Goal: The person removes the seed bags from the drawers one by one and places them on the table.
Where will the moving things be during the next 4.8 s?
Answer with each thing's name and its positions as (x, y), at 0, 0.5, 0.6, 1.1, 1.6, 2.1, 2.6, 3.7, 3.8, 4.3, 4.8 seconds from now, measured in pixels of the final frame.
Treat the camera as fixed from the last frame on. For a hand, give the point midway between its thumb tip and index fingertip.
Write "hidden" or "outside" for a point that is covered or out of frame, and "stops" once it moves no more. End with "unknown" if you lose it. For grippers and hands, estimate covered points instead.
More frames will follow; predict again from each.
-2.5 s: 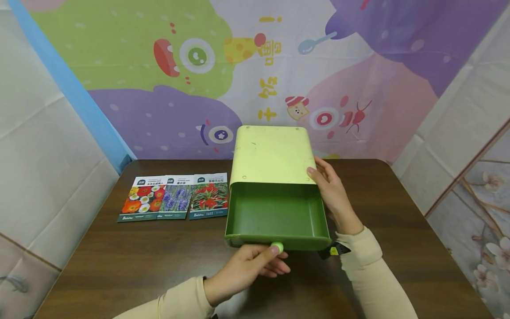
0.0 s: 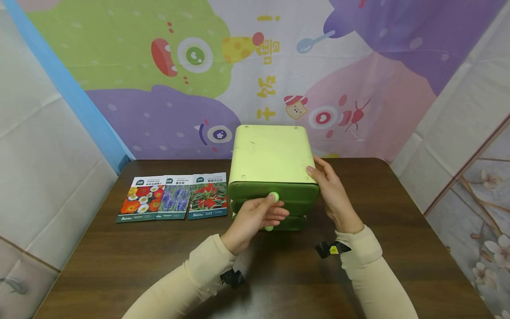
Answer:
green plastic drawer with round knob: (288, 208) (288, 208) (288, 208) (288, 208) (288, 208) (288, 208) (288, 208) (273, 206) stops
left hand: (277, 198) (277, 195) (276, 195) (274, 195) (269, 199) (269, 217) (272, 216) (272, 209) stops

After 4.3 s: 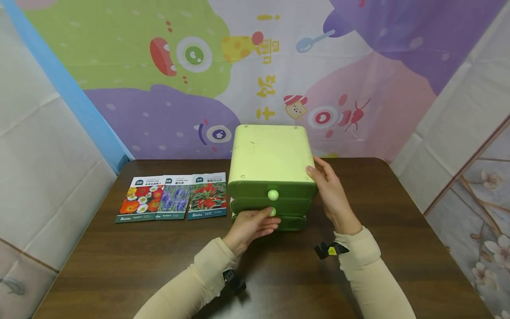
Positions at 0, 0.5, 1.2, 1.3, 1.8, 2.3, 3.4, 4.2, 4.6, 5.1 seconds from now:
green plastic drawer with round knob: (273, 206) (273, 207) (272, 207) (272, 207) (272, 207) (271, 207) (271, 215) (271, 228) (272, 234) (272, 237)
left hand: (272, 209) (272, 209) (271, 211) (271, 211) (270, 211) (270, 211) (270, 220) (270, 234) (272, 242) (270, 245)

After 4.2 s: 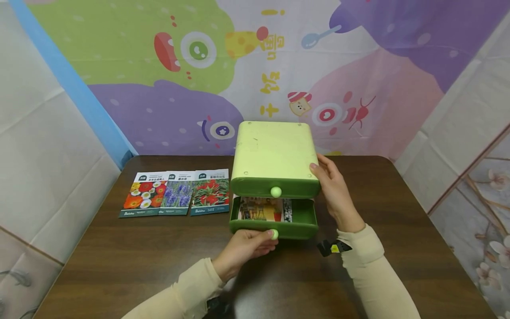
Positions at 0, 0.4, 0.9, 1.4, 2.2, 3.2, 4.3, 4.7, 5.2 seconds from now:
green plastic drawer with round knob: (274, 225) (275, 231) (275, 234) (275, 235) (275, 239) (276, 244) stops
left hand: (272, 231) (275, 240) (273, 242) (272, 242) (273, 249) (272, 266) (277, 286) (273, 270) (266, 226)

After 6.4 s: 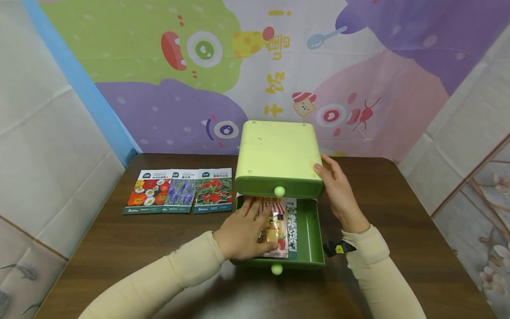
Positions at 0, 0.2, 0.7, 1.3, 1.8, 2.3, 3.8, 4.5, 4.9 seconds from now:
pink seed packet with striped shop illustration: (269, 226) (269, 226) (271, 227) (274, 227) (275, 227) (275, 227) (277, 228) (282, 228) (281, 228)
left hand: (271, 221) (271, 223) (274, 228) (275, 225) (271, 216) (263, 228) (266, 210) (273, 215) (270, 214)

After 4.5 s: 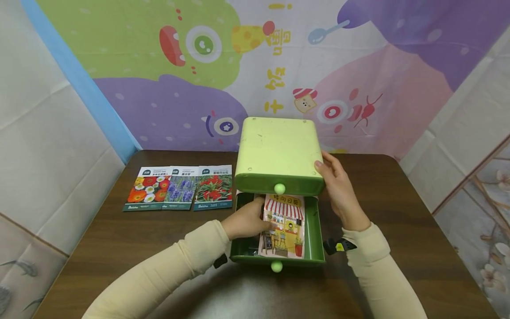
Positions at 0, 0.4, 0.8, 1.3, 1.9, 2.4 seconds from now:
pink seed packet with striped shop illustration: (282, 226) (281, 226) (286, 225) (288, 230) (273, 243) (257, 235)
left hand: (273, 212) (270, 212) (269, 213) (273, 220) (259, 224) (242, 216)

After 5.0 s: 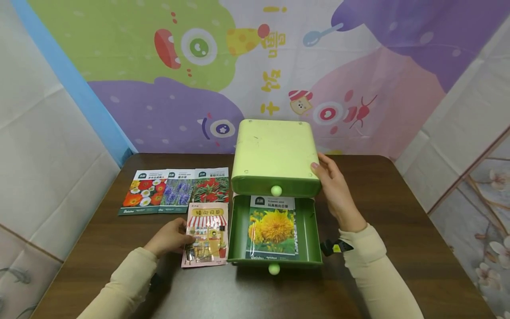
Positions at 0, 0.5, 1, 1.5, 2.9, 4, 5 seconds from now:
left hand: (193, 232) (190, 232) (189, 232) (189, 232) (229, 213) (261, 224) (264, 222)

